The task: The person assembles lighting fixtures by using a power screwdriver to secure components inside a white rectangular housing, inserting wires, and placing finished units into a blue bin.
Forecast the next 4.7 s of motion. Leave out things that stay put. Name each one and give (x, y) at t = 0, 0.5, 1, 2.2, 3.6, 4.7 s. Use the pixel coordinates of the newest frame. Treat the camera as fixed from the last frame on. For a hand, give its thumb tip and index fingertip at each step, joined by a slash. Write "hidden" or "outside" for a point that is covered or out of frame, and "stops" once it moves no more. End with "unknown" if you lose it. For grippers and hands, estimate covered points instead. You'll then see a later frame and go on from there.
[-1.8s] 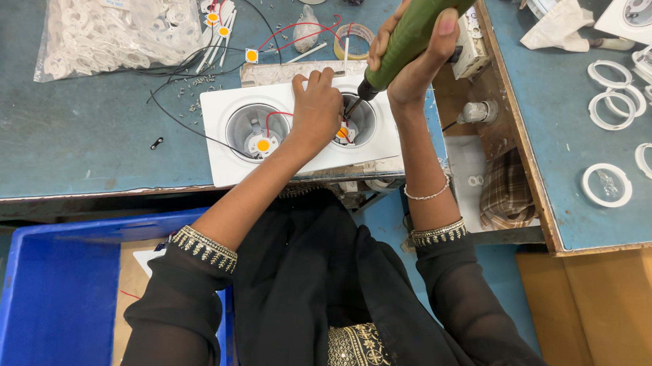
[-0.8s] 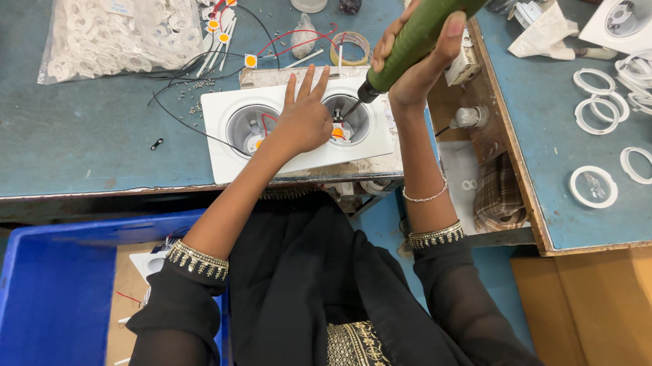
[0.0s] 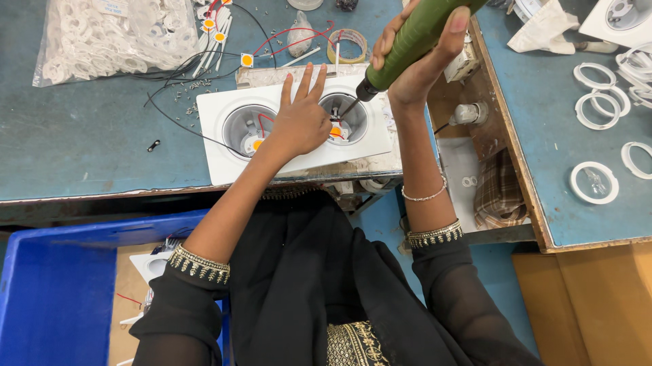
green power screwdriver: (410, 41) (394, 41) (391, 40) (369, 40) (383, 37) (397, 37)
right hand: (470, 27)/(407, 16) (442, 27)/(390, 19) (441, 29)/(387, 21) (408, 9)/(365, 15) (427, 10)/(383, 12) (435, 19)/(397, 18)

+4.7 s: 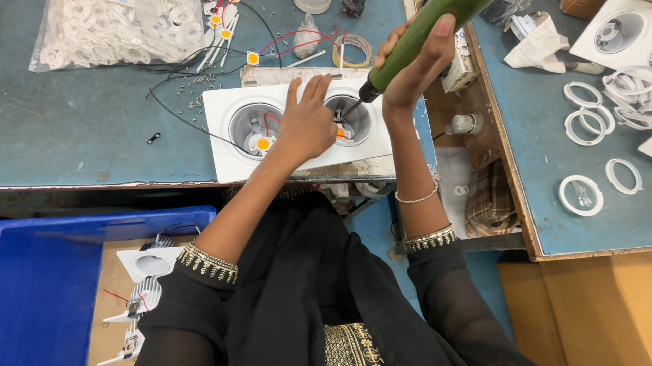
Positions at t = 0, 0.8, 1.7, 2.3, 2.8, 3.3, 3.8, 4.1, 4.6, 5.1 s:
green power screwdriver: (412, 45) (409, 29) (414, 33) (411, 23) (428, 42) (425, 42) (432, 31) (415, 28) (446, 60) (520, 114)
left hand: (331, 125)/(320, 126) (330, 128)/(320, 125) (329, 127)/(320, 125) (333, 130)/(322, 125) (330, 125)/(321, 124) (332, 125)/(323, 124) (335, 127)/(323, 126) (338, 133)/(326, 129) (331, 115)/(337, 115) (260, 150)/(247, 127)
right hand: (451, 30)/(412, 27) (387, 10)/(396, 24) (387, 10)/(396, 19) (373, 18)/(385, 26) (402, 16)/(411, 22) (400, 16)/(405, 22) (394, 47)/(400, 32) (378, 48)/(384, 31) (450, 13)/(439, 32) (516, 67)/(573, 21)

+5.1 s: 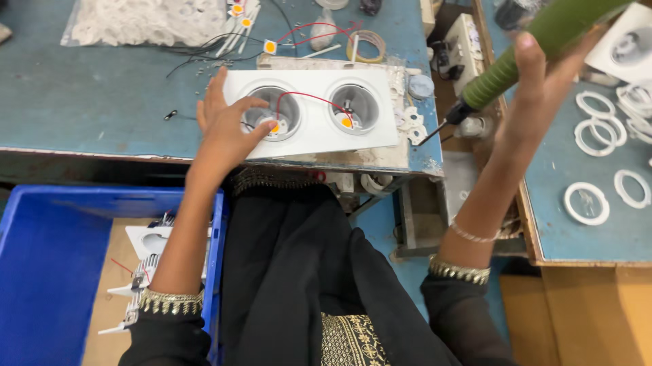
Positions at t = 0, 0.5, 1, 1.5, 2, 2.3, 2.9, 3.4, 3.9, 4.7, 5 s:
green power screwdriver: (520, 59) outside stops
white twin-socket light housing: (311, 111) (318, 108) (340, 101) (340, 103) (338, 102) (342, 102) (347, 101) (356, 99) (348, 102) (348, 105) (344, 107)
left hand: (273, 129)/(263, 106) (202, 149)/(166, 142) (296, 144)/(281, 115) (274, 110)/(281, 96) (276, 109)/(275, 86) (237, 91)/(271, 82) (242, 93)/(274, 83) (290, 100)/(295, 96) (226, 32)/(224, 40) (248, 83)/(277, 104) (246, 80)/(278, 87)
right hand: (527, 50)/(586, 7) (374, 106)/(370, 106) (392, 104)/(387, 106) (359, 107)/(345, 105) (312, 67)/(305, 70) (303, 115)/(312, 111) (309, 114)/(311, 110) (298, 104)/(306, 99) (309, 91)/(304, 61) (313, 43)/(317, 60) (306, 111)/(315, 125)

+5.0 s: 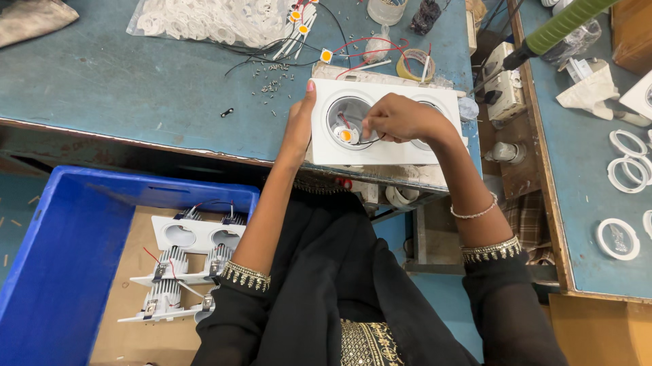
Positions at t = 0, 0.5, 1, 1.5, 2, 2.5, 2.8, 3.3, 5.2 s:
white twin-socket light housing: (386, 123) (387, 121) (384, 121) (387, 125) (382, 128) (379, 129) (373, 124) stops
white wire sleeve tube: hidden hidden hidden hidden hidden (314, 21) outside (394, 20) hidden
left hand: (309, 86)/(332, 96) (305, 84)/(330, 96) (324, 108)/(327, 109) (296, 42)/(288, 45) (308, 30)/(304, 18) (317, 3)/outside outside (337, 17)/(325, 38) unknown
right hand: (364, 123)/(369, 138) (365, 123)/(366, 127) (342, 119)/(349, 121) (358, 91)/(366, 78) (359, 87)/(369, 79) (358, 84)/(369, 75) (365, 72)/(373, 48) (380, 57)/(376, 69) unknown

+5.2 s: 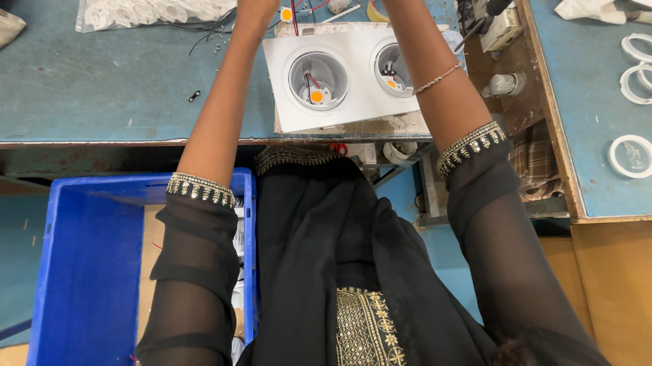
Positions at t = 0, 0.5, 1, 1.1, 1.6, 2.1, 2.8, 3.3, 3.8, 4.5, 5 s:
white wire sleeve tube: hidden hidden hidden outside outside outside outside outside outside (274, 18) (267, 33)

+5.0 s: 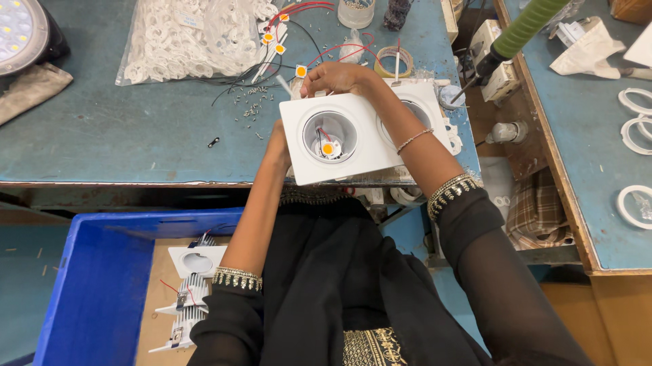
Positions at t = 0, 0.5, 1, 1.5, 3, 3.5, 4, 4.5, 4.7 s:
white wire sleeve tube: (285, 86) (288, 81) (294, 83) (292, 88) (296, 84) (297, 84) (295, 96) hidden hidden
left hand: (297, 116)/(308, 116) (291, 112)/(303, 113) (293, 114)/(305, 113) (291, 115)/(302, 115) (292, 118)/(301, 115) (286, 116)/(300, 117) (283, 125)/(290, 114) (326, 130)/(319, 113) (329, 140)/(321, 133)
right hand: (307, 93)/(304, 95) (305, 91)/(302, 93) (300, 91)/(303, 94) (302, 88)/(305, 94) (301, 85)/(305, 91) (302, 85)/(306, 92) (324, 69)/(335, 76) (351, 101)/(370, 112) (352, 100)/(370, 113)

